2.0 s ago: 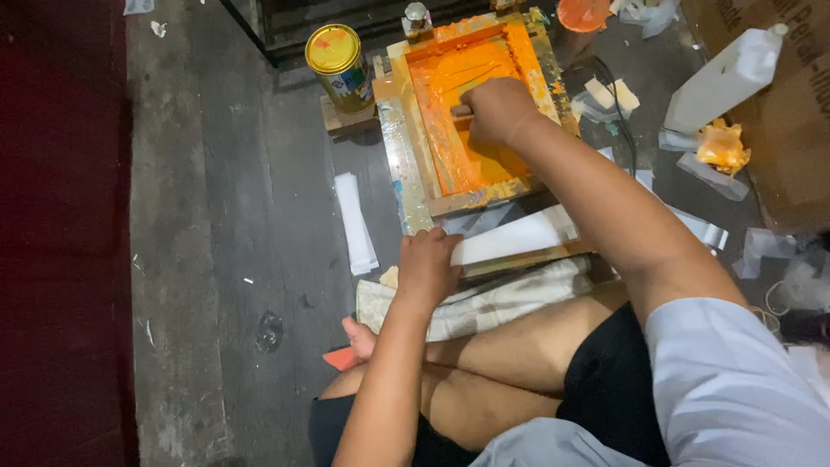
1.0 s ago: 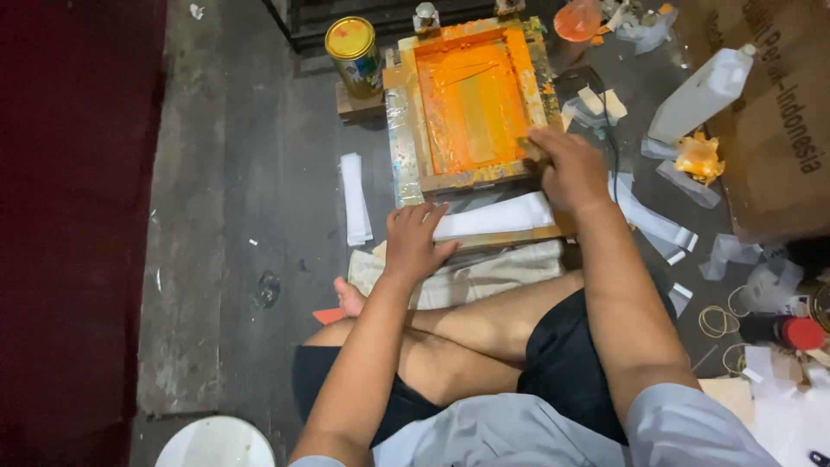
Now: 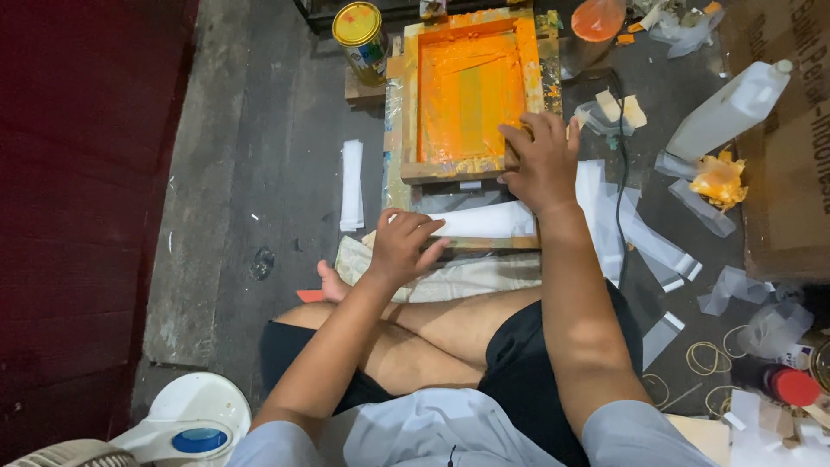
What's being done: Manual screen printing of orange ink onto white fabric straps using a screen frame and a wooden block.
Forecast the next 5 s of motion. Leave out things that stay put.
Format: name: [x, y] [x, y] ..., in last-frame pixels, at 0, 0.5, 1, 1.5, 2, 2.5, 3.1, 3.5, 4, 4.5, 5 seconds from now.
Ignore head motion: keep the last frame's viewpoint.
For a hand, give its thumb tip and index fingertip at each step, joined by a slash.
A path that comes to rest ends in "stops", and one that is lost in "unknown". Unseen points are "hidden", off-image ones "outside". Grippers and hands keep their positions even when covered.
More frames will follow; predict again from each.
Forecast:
wooden squeegee block: [527, 148] [538, 96] [539, 90] [530, 125] [527, 161] [547, 167] stops
wooden screen frame with orange ink: [472, 95] [469, 70] [469, 68] [468, 86] [469, 104] [475, 111] stops
translucent white strip: hidden [471, 162] [469, 162] [431, 190] [413, 209] [432, 192] [448, 198] [458, 203] [470, 215] [473, 212] [466, 200]
left hand: [447, 241]/[443, 221] [464, 191]/[469, 179] [453, 203]/[460, 199] [391, 217]/[397, 212] [383, 230]/[381, 231] [422, 223]/[422, 233] [447, 248]/[448, 256] [449, 273]/[450, 279] [451, 281]/[450, 286] [444, 278]/[447, 284] [417, 260]/[427, 261]
right hand: [506, 175]/[502, 132] [504, 137]/[517, 102] [503, 132]/[518, 101] [501, 157]/[512, 117] [500, 187]/[496, 147] [457, 192]/[447, 209] [448, 213]/[446, 207] [465, 193]/[464, 191] [487, 168]/[489, 164] [499, 157]/[500, 152] [512, 153]/[515, 145]

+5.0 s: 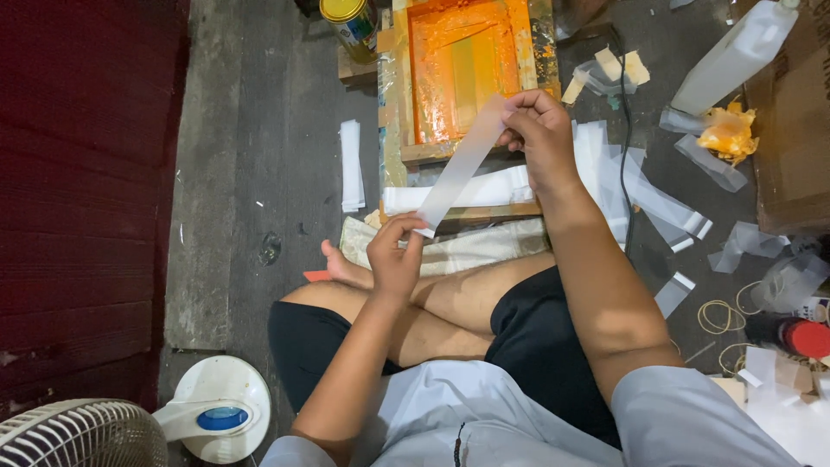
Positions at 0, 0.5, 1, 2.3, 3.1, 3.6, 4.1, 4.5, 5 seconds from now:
translucent white strip: [462, 166] [456, 167] [446, 167] [435, 164] [425, 154] [427, 167] [417, 164] [447, 148] [455, 135]
left hand: [416, 230]/[426, 229] [399, 227]/[407, 205] [399, 213]/[383, 197] [377, 214]/[376, 204] [356, 178]/[335, 155] [470, 145]/[456, 112] [431, 147]/[433, 131] [383, 167]/[391, 154] [389, 166]/[399, 158]
right hand: [506, 114]/[508, 105] [506, 114]/[503, 111] [502, 124]/[496, 115] [494, 136]/[494, 106] [488, 137]/[487, 125] [469, 151]/[473, 137] [488, 140]/[489, 127] [512, 121]/[516, 113] [506, 113]/[494, 101]

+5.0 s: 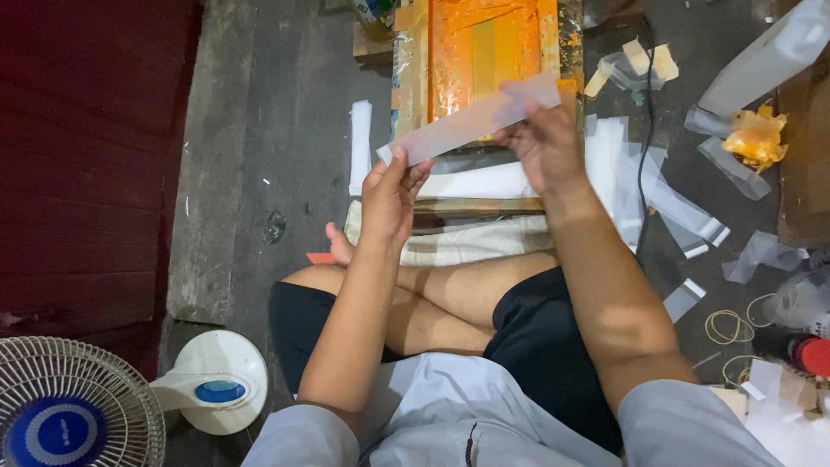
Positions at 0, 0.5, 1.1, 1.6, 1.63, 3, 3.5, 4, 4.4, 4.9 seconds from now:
translucent white strip: [469, 122] [487, 141] [403, 164] [349, 127] [350, 126] [362, 135] [364, 134] [347, 119] [355, 146] [355, 146]
left hand: [399, 150]/[410, 142] [418, 167]/[419, 160] [353, 212]/[351, 201] [333, 178]/[336, 176] [331, 177]/[338, 174] [379, 172]/[348, 151] [374, 177]/[355, 145] [365, 149]/[340, 127] [380, 170]/[368, 142] [409, 213]/[395, 166]
right hand: [526, 102]/[513, 88] [464, 136]/[459, 121] [444, 145]/[441, 125] [339, 87]/[337, 88] [337, 85]/[336, 87] [335, 117]/[346, 90] [343, 116]/[347, 95] [308, 85]/[318, 45] [439, 143]/[441, 105] [497, 204]/[489, 159]

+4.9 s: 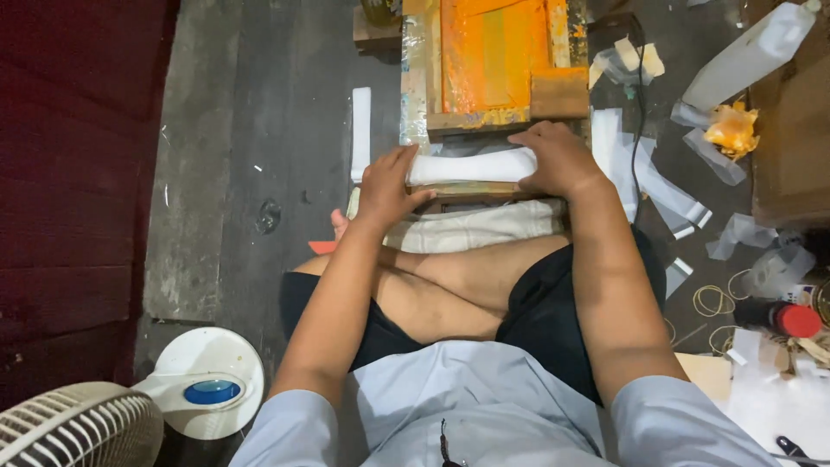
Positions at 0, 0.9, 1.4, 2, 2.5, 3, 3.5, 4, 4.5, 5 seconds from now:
translucent white strip: [472, 166] [477, 166] [476, 158] [479, 133] [471, 133] [465, 134] [466, 131] [464, 131] [434, 137] [434, 139]
left hand: [431, 196]/[417, 148] [426, 188]/[426, 160] [429, 177]/[423, 148] [424, 166]/[410, 141] [406, 149]/[399, 138] [400, 146]/[393, 141] [396, 141]/[393, 136] [394, 140]/[390, 135] [438, 145]/[439, 147] [414, 141]/[414, 140]
right hand: [520, 186]/[511, 142] [528, 177]/[523, 154] [530, 166]/[529, 136] [534, 130]/[539, 100] [539, 116]/[536, 110] [533, 119]/[529, 113] [534, 120]/[529, 113] [535, 119]/[530, 110] [510, 127]/[505, 118] [503, 129]/[498, 123]

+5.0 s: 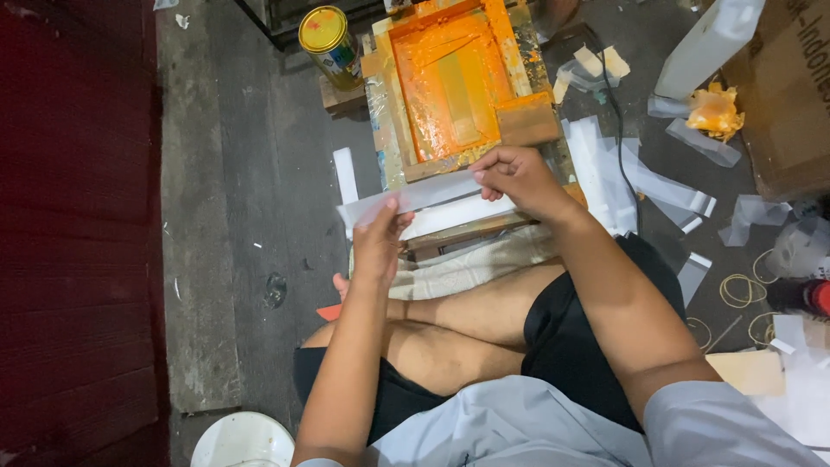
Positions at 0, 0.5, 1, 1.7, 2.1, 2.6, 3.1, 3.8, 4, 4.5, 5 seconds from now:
translucent white strip: [412, 197] [434, 179] [481, 190] [434, 181] [437, 177] [437, 180] [440, 175] [475, 178] [465, 182] [452, 216] [447, 200]
left hand: [394, 203]/[394, 200] [378, 203]/[378, 200] [418, 210]/[417, 211] [388, 206]/[385, 207] [381, 206]/[382, 199] [378, 205]/[380, 198] [384, 206]/[376, 192] [425, 222]/[418, 207] [416, 224]/[411, 208] [420, 240]/[423, 222] [430, 238]/[438, 228]
right hand: [477, 176]/[470, 170] [502, 149]/[491, 147] [441, 197]/[434, 187] [492, 147]/[490, 138] [495, 149]/[494, 138] [497, 160]/[497, 148] [503, 147]/[495, 124] [446, 190]/[447, 178] [464, 168]/[468, 159] [488, 148]/[482, 148] [487, 118]/[482, 112]

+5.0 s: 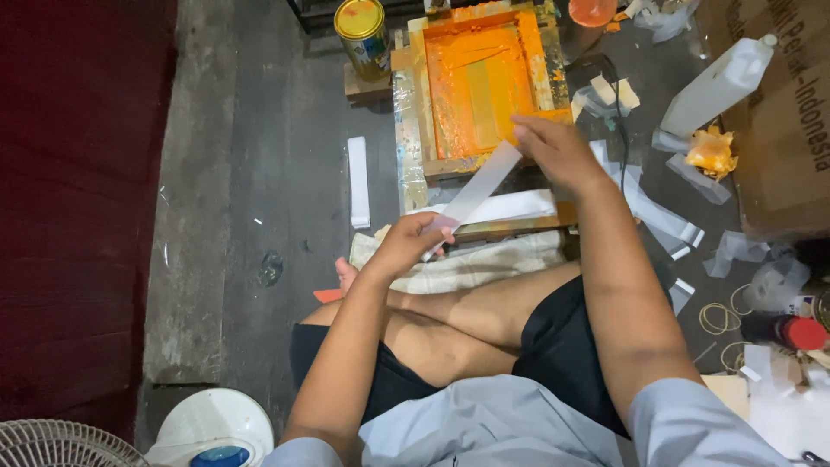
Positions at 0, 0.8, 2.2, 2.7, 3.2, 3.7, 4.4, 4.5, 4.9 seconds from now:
wooden squeegee block: [547, 122] [547, 103] [571, 20] [571, 20] [571, 22] [553, 86] [538, 130] [536, 133] [527, 90]
wooden screen frame with orange ink: [481, 90] [487, 66] [487, 22] [488, 23] [487, 22] [489, 56] [482, 86] stops
translucent white strip: [473, 196] [479, 196] [486, 119] [486, 120] [488, 119] [494, 140] hidden hidden hidden
left hand: [448, 232]/[456, 224] [456, 232]/[462, 228] [518, 180]/[492, 154] [518, 176]/[495, 148] [514, 177]/[499, 142] [456, 231]/[439, 184] [445, 228]/[441, 206] [444, 226]/[441, 202] [446, 217]/[441, 199]
right hand: [520, 123]/[513, 118] [525, 145]/[520, 95] [527, 61]/[549, 35] [527, 64]/[550, 35] [526, 66]/[547, 39] [522, 131]/[541, 65] [516, 169]/[522, 114] [520, 168]/[523, 112] [534, 106]/[520, 105]

